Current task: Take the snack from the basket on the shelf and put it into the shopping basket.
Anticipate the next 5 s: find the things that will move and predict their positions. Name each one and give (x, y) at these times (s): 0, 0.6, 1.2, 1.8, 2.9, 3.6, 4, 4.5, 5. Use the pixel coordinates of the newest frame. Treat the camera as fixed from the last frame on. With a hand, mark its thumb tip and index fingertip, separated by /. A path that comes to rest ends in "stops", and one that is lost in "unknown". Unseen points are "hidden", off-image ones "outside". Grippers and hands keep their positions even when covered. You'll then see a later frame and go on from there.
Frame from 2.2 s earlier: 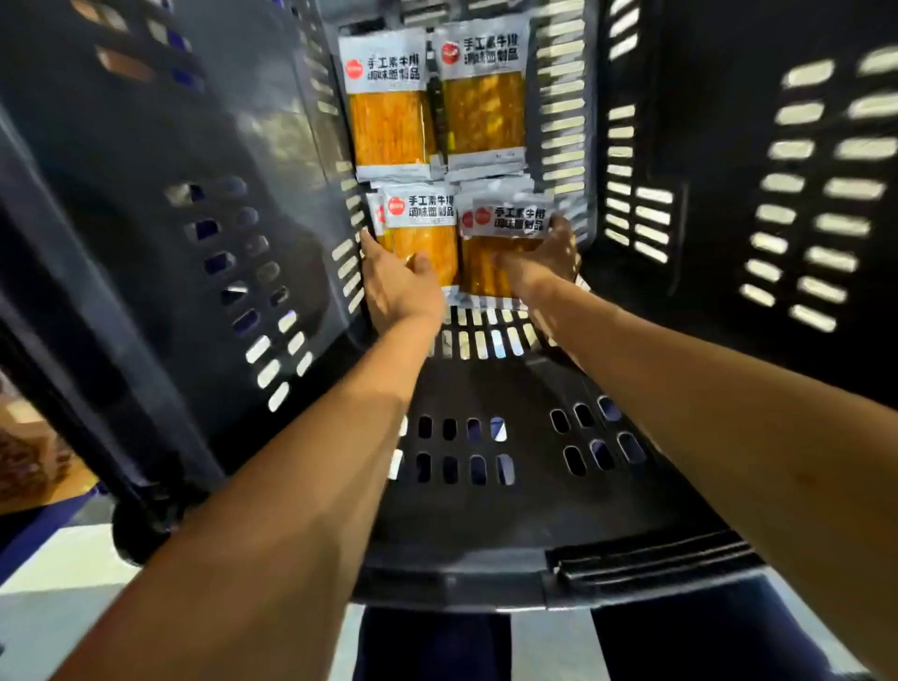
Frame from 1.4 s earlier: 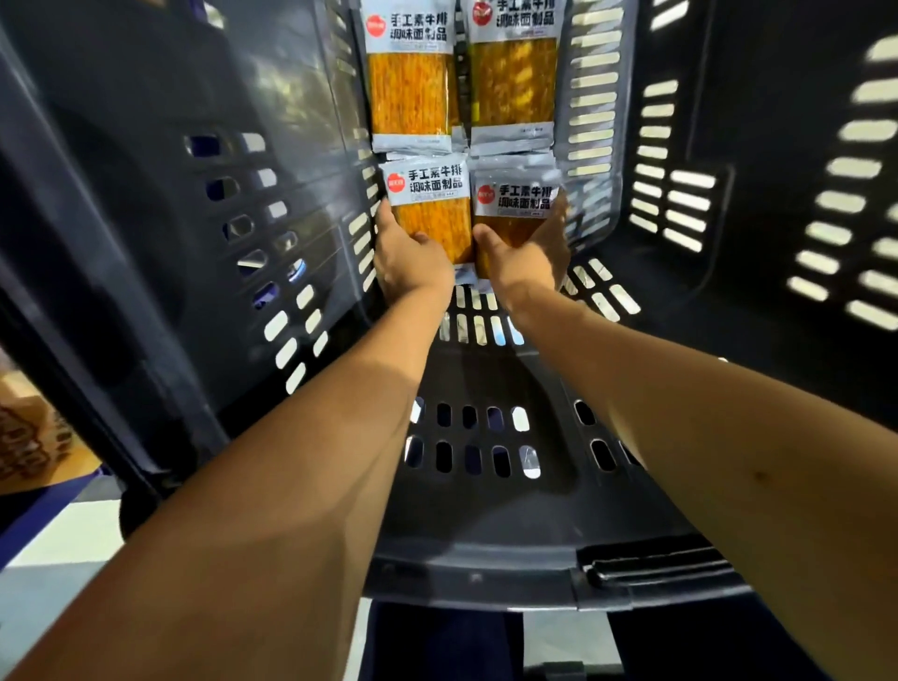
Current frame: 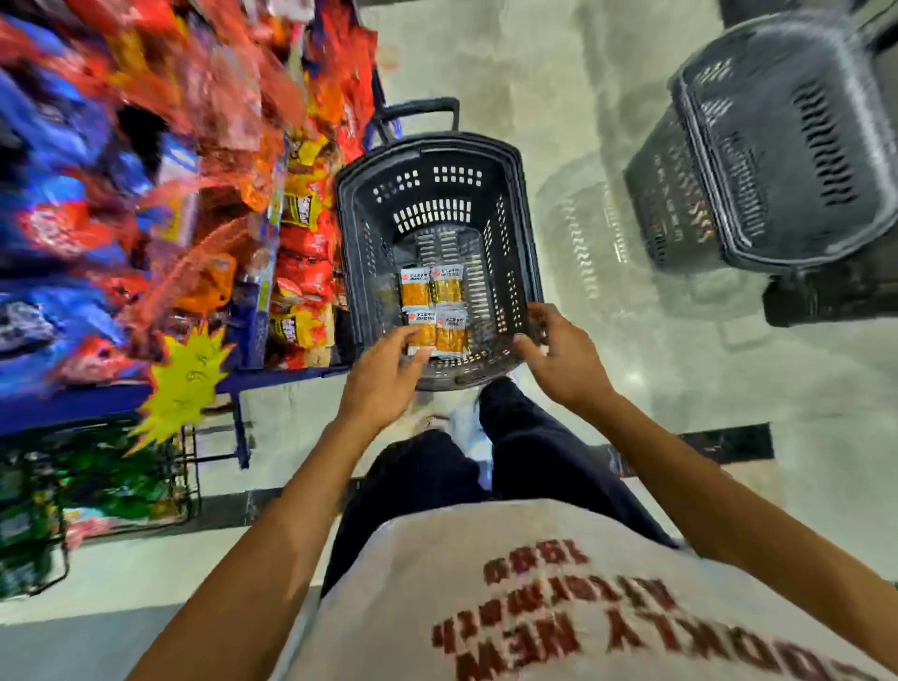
left hand: (426, 350)/(421, 330) (678, 521)/(683, 492) outside outside outside unknown
right hand: (512, 339)/(524, 313) (690, 623)/(716, 606) outside outside outside unknown

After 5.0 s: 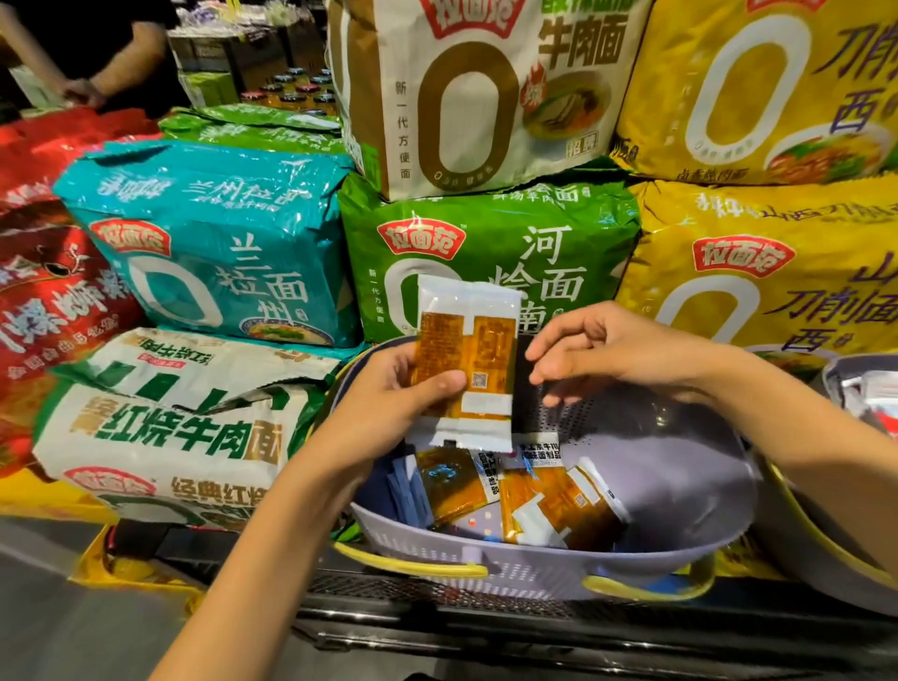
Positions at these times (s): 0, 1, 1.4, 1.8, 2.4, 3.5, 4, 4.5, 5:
orange snack packet: (466, 365) (458, 384) (491, 384) (449, 356) (438, 358) (431, 339) (446, 369) hidden hidden
orange snack packet: (571, 510) (571, 510) (571, 510) (571, 510) (555, 432) (481, 397) (515, 308) (456, 337) (437, 333)
orange snack packet bunch: (525, 477) (525, 477) (525, 477) (525, 477) (525, 477) (525, 477) (525, 477) (525, 477) (532, 497)
left hand: (465, 378)/(475, 361) (442, 356)/(467, 361) (490, 377)/(494, 392) (442, 362)/(450, 358) (428, 359)/(440, 341) (477, 382)/(469, 341) (432, 318)/(451, 310) (467, 355)/(446, 314) (427, 348)/(429, 316)
right hand: (534, 391)/(525, 375) (500, 354)/(478, 302) (493, 339)/(485, 331) (528, 419)/(514, 421) (564, 415)/(561, 391) (488, 363)/(491, 300) (533, 348)/(511, 317) (481, 365)/(506, 368) (519, 491)/(550, 478)

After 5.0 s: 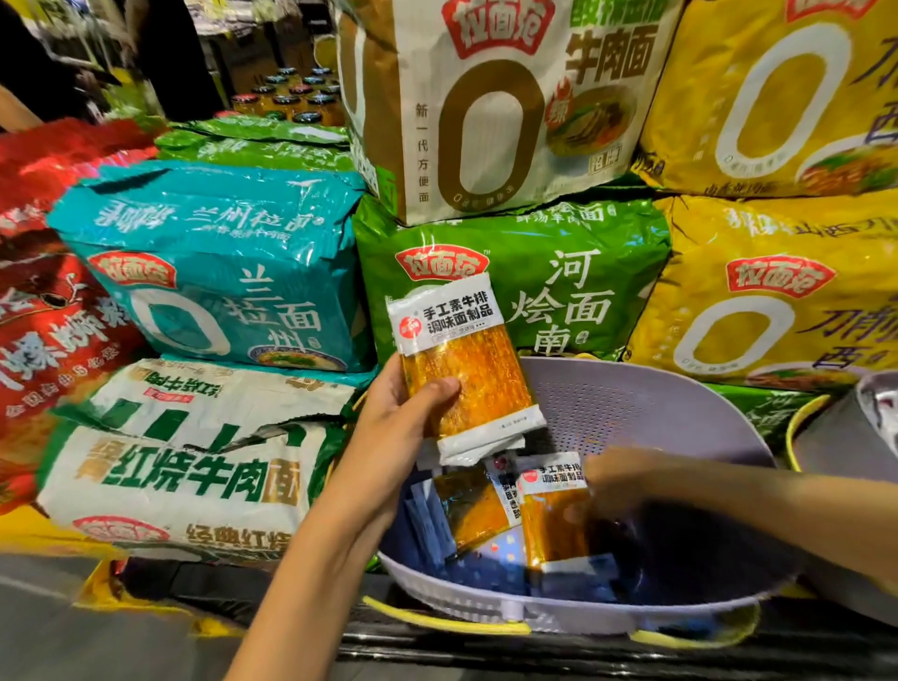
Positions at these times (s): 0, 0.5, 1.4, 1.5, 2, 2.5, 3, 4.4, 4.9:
orange snack packet: (464, 369) (461, 373) (465, 371) (472, 371) outside outside hidden hidden hidden
orange snack packet bunch: (557, 522) (552, 522) (678, 412) (712, 418) outside hidden hidden hidden hidden
left hand: (450, 379)/(452, 347) (451, 386)/(450, 352) (435, 365)/(450, 332) (442, 361)/(456, 328) outside outside unknown
right hand: (543, 517)/(571, 498) (531, 536)/(555, 507) (675, 402)/(637, 349) (696, 396)/(676, 342) unknown

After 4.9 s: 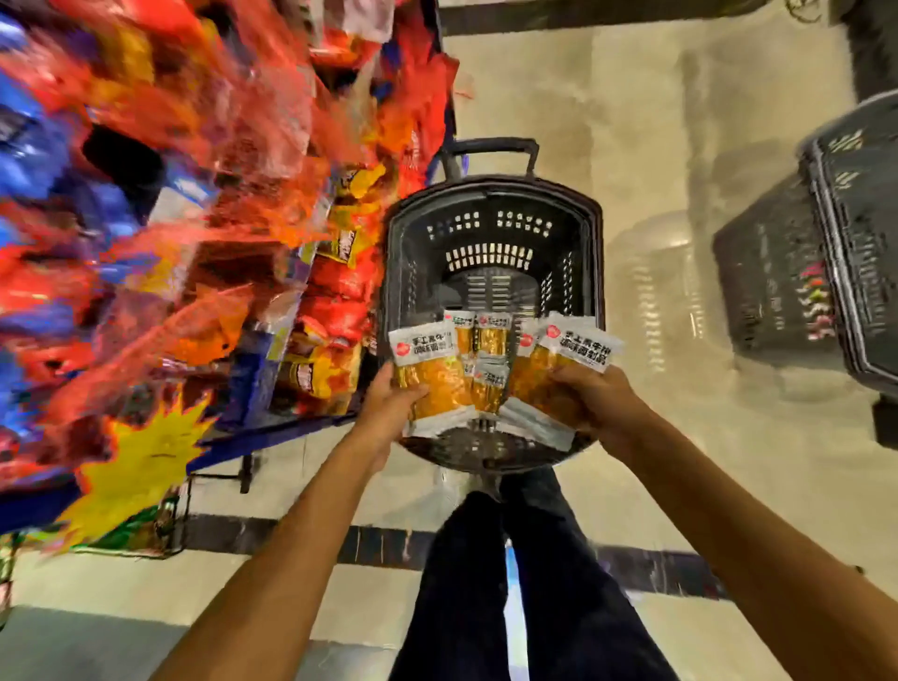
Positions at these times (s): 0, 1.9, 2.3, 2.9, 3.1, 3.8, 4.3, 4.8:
orange snack packet: (432, 376) (458, 331) (456, 333) (456, 333) (456, 333) (456, 333) hidden hidden
orange snack packet bunch: (556, 382) hidden (489, 338) (489, 338) (489, 338) (489, 338) hidden hidden
left hand: (425, 386)/(420, 358) (456, 344)/(443, 319) (464, 346)/(457, 335) (441, 426)/(442, 405) (430, 482)/(437, 453) outside outside outside

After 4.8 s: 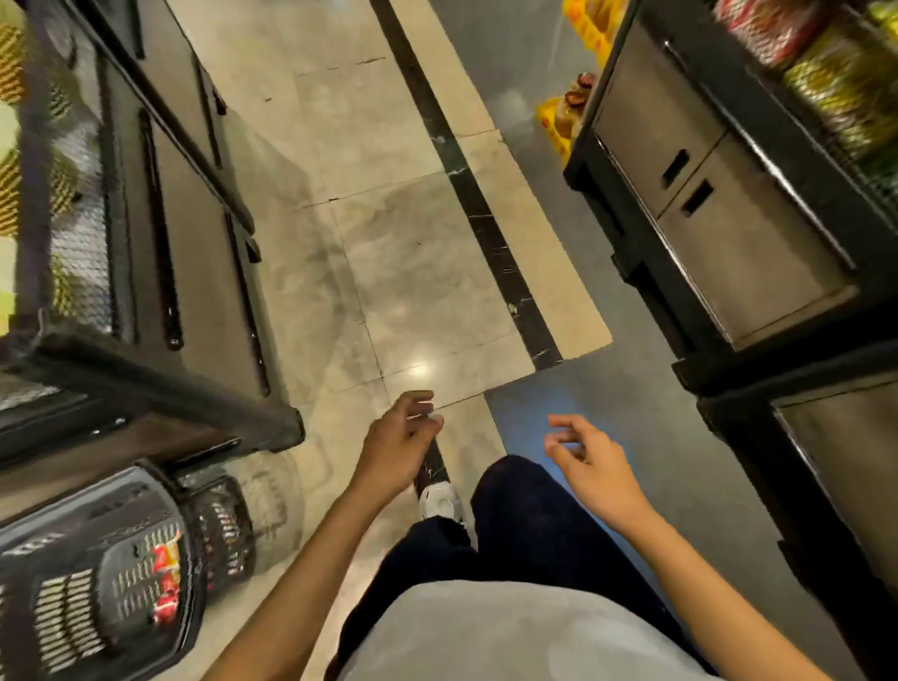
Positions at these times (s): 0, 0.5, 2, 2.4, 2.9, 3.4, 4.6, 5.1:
left hand: (437, 413)/(436, 393) (500, 195)/(503, 185) outside outside outside outside outside outside
right hand: (548, 442)/(544, 422) (595, 238)/(594, 232) outside outside outside outside outside outside

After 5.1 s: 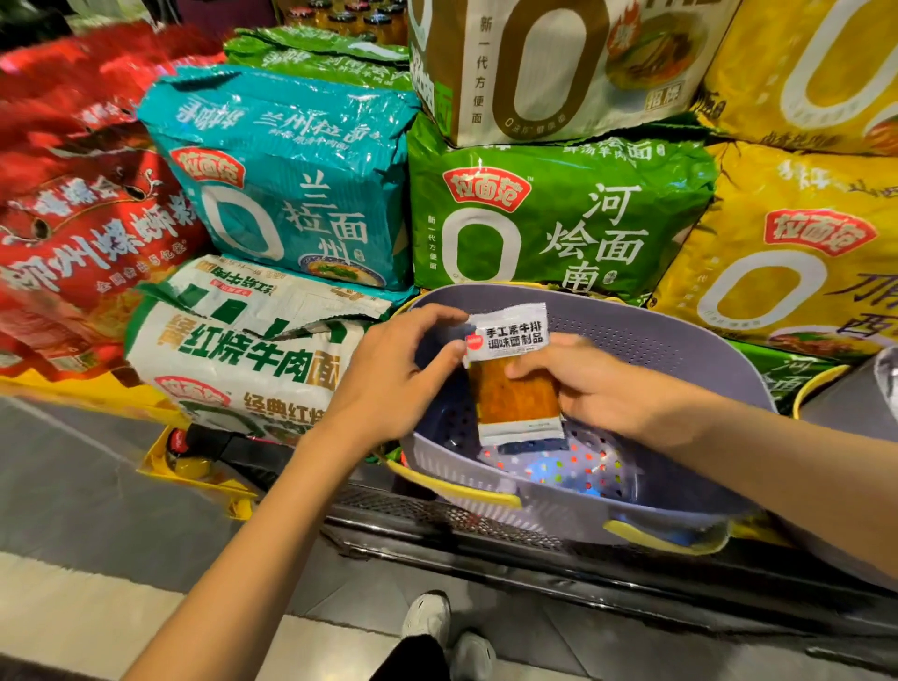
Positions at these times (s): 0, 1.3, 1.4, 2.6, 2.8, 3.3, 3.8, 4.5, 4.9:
orange snack packets: (512, 376) outside outside hidden hidden hidden hidden hidden hidden
left hand: (466, 340)/(469, 316) outside outside unknown
right hand: (507, 375)/(496, 344) outside outside unknown

